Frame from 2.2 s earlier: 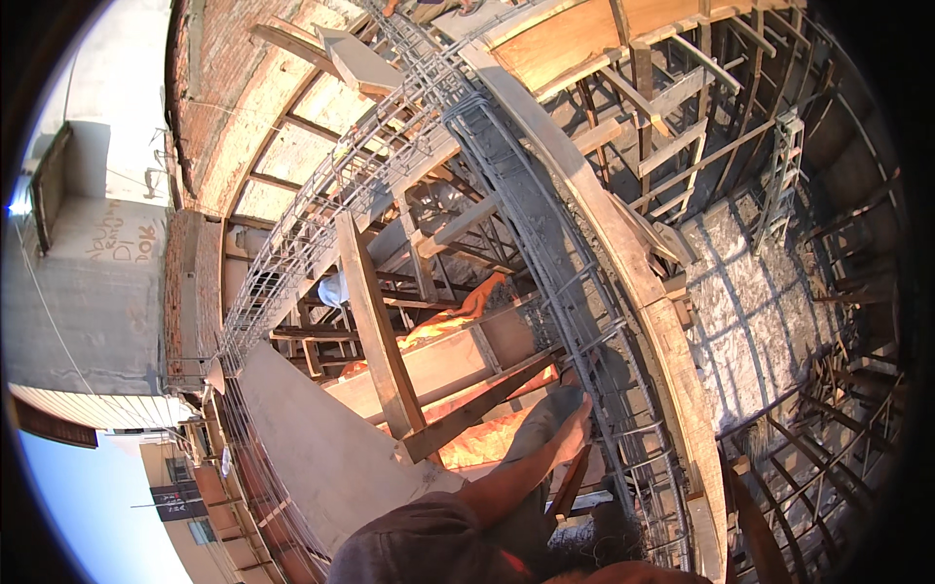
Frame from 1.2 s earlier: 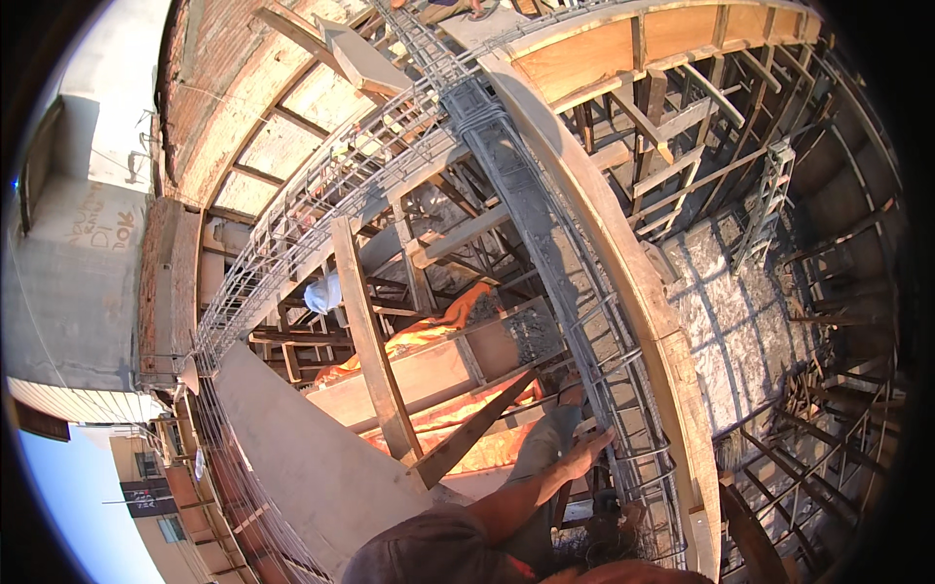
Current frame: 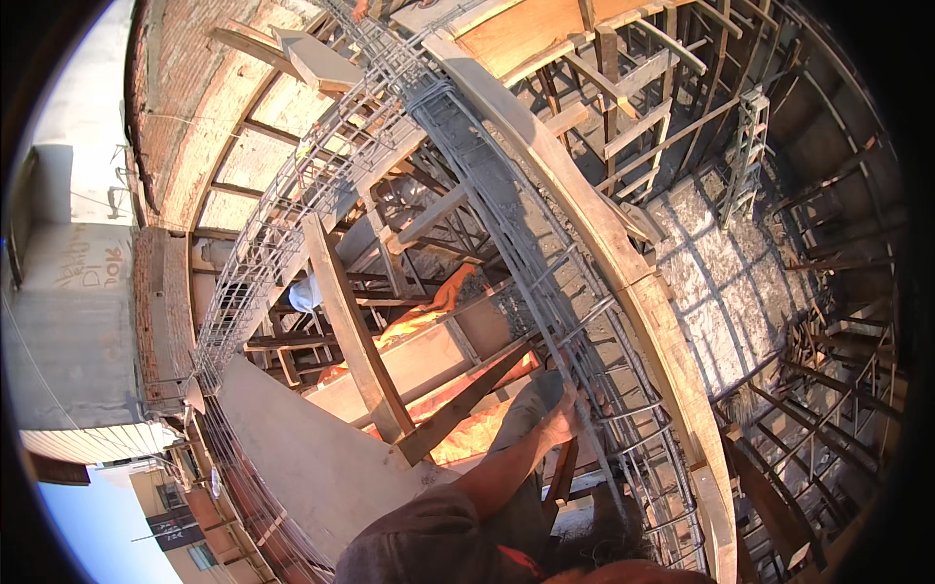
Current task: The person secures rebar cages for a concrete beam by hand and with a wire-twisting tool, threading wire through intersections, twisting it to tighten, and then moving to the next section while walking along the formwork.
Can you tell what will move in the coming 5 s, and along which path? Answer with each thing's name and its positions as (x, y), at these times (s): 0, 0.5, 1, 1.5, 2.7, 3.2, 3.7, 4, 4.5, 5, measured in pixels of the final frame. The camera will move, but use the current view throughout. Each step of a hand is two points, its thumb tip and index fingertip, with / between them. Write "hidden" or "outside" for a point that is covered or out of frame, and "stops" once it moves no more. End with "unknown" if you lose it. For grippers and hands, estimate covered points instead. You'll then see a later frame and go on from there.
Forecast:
long ribbed rebar with hooked end: (561, 358) (561, 348) (569, 351) (571, 345) (568, 365) (572, 307) (593, 362) (593, 396) (581, 337) (577, 295)
left hand: (567, 385)/(596, 399) (573, 382)/(598, 401) (571, 385)/(599, 397) (595, 389)/(599, 397) (573, 404)/(594, 429) (529, 288)/(556, 308) (555, 302)/(574, 313) (592, 365)/(601, 380) (580, 380)/(606, 402) (545, 275)/(566, 292)
right hand: (610, 526)/(622, 533) (605, 528)/(615, 530) (619, 511)/(621, 523) (627, 514)/(630, 516) (625, 541)/(624, 555) (633, 520)/(635, 532) (657, 499)/(660, 507) (636, 509)/(645, 510) (654, 535)/(669, 529) (651, 502)/(661, 506)

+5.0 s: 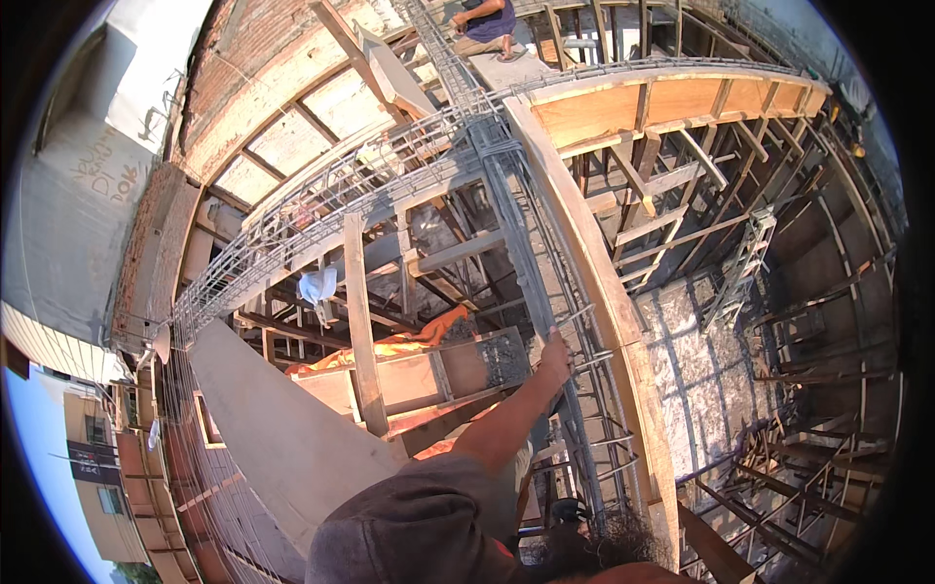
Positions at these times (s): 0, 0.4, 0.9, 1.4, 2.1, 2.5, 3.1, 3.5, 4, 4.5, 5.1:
long ribbed rebar with hooked end: (560, 358) (567, 375) (574, 351) stops
left hand: (551, 326)/(565, 344) (552, 330)/(566, 343) (507, 450)/(500, 442) (439, 484)/(434, 463) (443, 489)/(436, 458) (451, 496)/(445, 467) (447, 544)/(446, 507) (463, 443)/(449, 464) (521, 162)/(495, 157) unknown
right hand: (602, 540)/(610, 546) (603, 535)/(607, 547) (603, 536)/(612, 545) (594, 535)/(597, 548) (614, 527)/(623, 533) (636, 519)/(642, 520) (566, 224)/(589, 200) (564, 225)/(591, 210) (572, 241)/(599, 221) stops

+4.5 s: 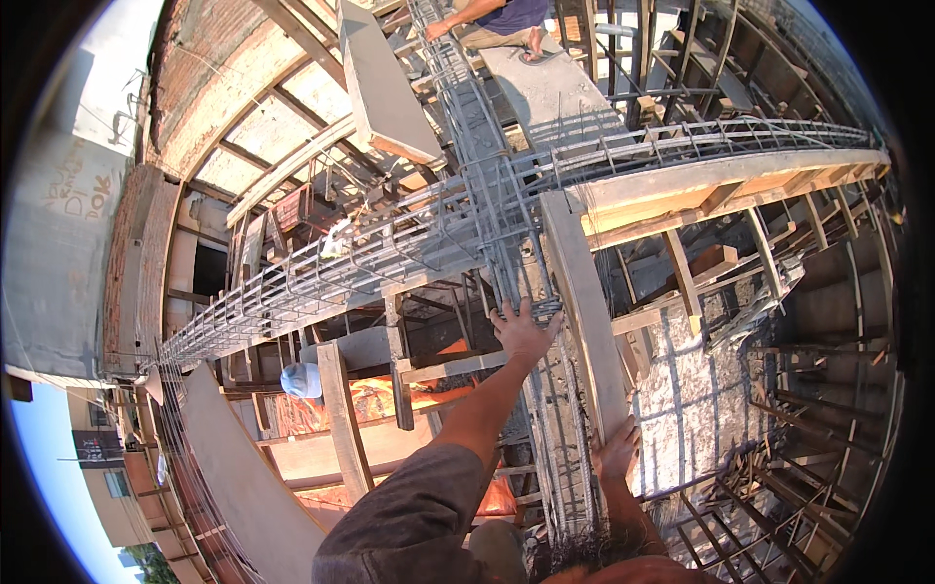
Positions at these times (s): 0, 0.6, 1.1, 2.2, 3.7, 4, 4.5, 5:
right hand: (596, 434)/(635, 415) (601, 434)/(638, 417) (599, 448)/(638, 427) (506, 277)/(555, 255) (514, 253)/(524, 252) (522, 257)/(535, 257) (515, 253)/(530, 247) (487, 350)/(490, 358)

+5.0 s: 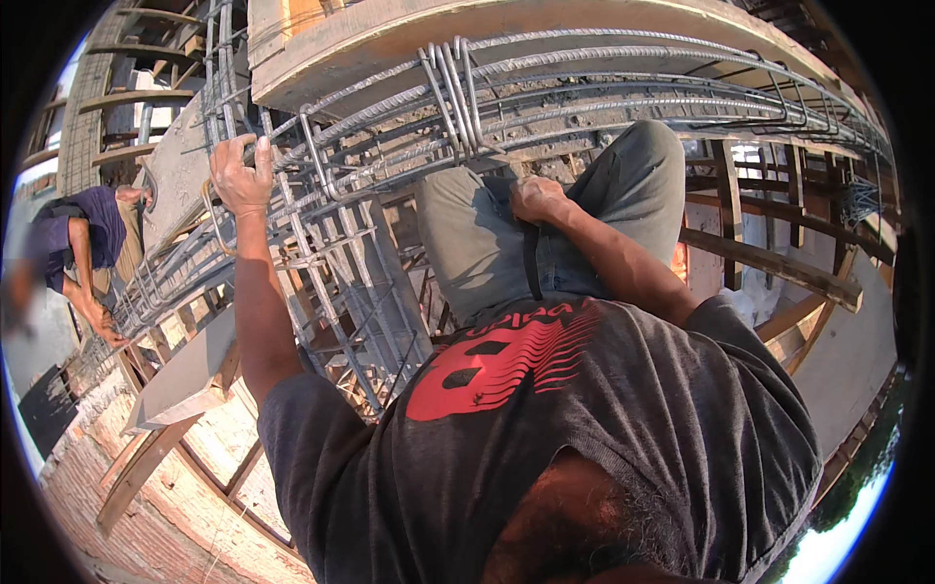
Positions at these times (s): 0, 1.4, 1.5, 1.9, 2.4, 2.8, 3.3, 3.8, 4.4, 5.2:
left hand: (265, 137)/(253, 139) (253, 139)/(248, 143) (254, 137)/(249, 142) (256, 131)/(250, 134) (258, 132)/(251, 136) (263, 130)/(256, 134) (262, 132)/(255, 138) (264, 132)/(257, 139) (259, 136)/(251, 138) (258, 140)/(235, 145)
right hand: (511, 200)/(522, 198) (530, 184)/(539, 181) (530, 182)/(539, 181) (544, 163)/(552, 161) (578, 171)/(581, 164) (592, 164)/(591, 154) (615, 153)/(616, 148) (620, 160)/(623, 154) (548, 223)/(542, 199) (751, 182)/(759, 177)

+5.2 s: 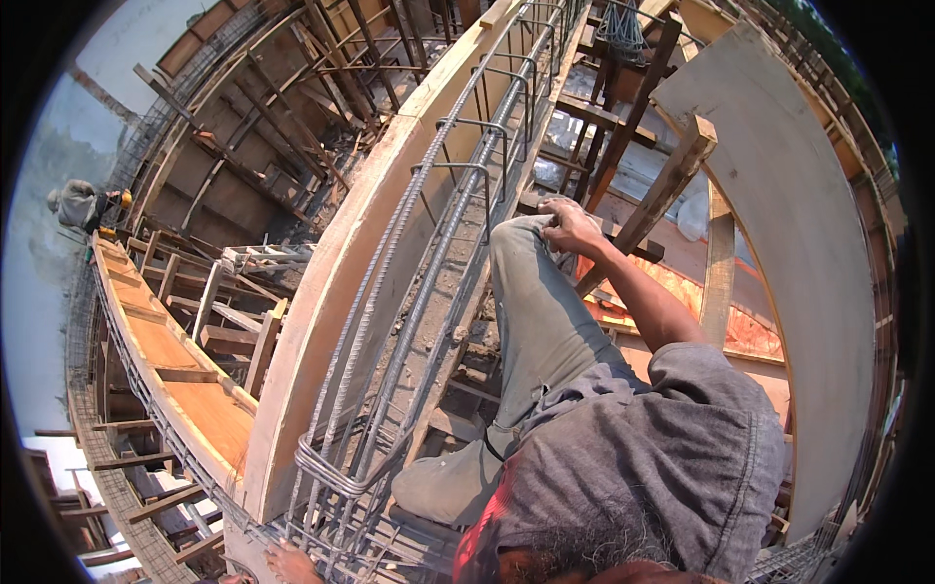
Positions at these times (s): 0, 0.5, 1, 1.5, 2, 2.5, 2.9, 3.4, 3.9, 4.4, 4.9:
long ribbed rebar with hooked end: (383, 277) (383, 277) (383, 277) (451, 259) (448, 251) (445, 240) (455, 247) (454, 229) (458, 240) (448, 245) (435, 266)
rectangular steel stirrup: (507, 80) (507, 80) (507, 80) (507, 80) (507, 80) (520, 33) (533, 0) stops
rectangular steel stirrup: (476, 126) (476, 126) (476, 126) (476, 126) (476, 126) (476, 126) (476, 126) (501, 93) (508, 58) (497, 125) (495, 101)
left hand: (283, 541)/(274, 548) (351, 220)/(334, 206) (403, 104)/(384, 129) (398, 125)/(387, 145) (481, 66)/(475, 57) (489, 59)/(478, 70) (492, 73)/(480, 78) (491, 60)/(482, 71) stops
right hand: (536, 231)/(540, 209) (483, 76)/(492, 62) (476, 97)/(487, 79) (488, 55)/(500, 62) (486, 41)/(498, 48) (531, 43)/(538, 44) (556, 35)/(565, 34) (519, 83)/(521, 86) (524, 64)/(538, 61) (523, 117)/(507, 128) (537, 85)/(496, 89)

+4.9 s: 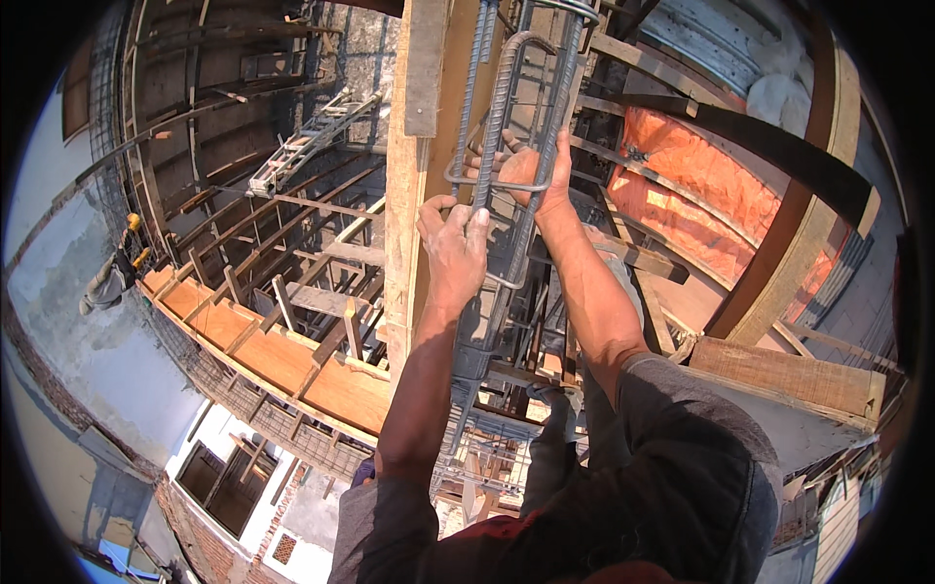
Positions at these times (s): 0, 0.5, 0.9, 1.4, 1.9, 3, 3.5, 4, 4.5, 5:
long ribbed rebar with hooked end: (473, 241) (481, 243) (471, 264) (479, 257) (471, 261) (455, 218) (439, 249) (441, 260) (467, 255) (466, 268)
rectangular steel stirrup: (498, 182) (521, 58) (516, 72) (515, 48) (510, 54) hidden hidden outside hidden hidden
rectangular steel stirrup: (500, 280) (500, 280) (500, 280) (500, 280) (500, 280) (493, 262) (502, 257) (515, 124) outside hidden
left hand: (482, 216)/(473, 216) (490, 221)/(480, 223) (478, 235)/(470, 246) (493, 234)/(479, 233) (484, 241)/(472, 239) (476, 209)/(454, 215) (470, 235)/(454, 238) (464, 242)/(449, 246) (488, 243)/(473, 241) (483, 202)/(461, 214)
right hand: (565, 125)/(497, 130) (604, 31)/(533, 12) (572, 58)/(555, 49) (576, 16)/(540, 8) (582, 23)/(510, 44) (541, 218)/(489, 224) (549, 199)/(490, 176) (570, 86)/(507, 83) (611, 11)/outside (520, 282)/(513, 298)

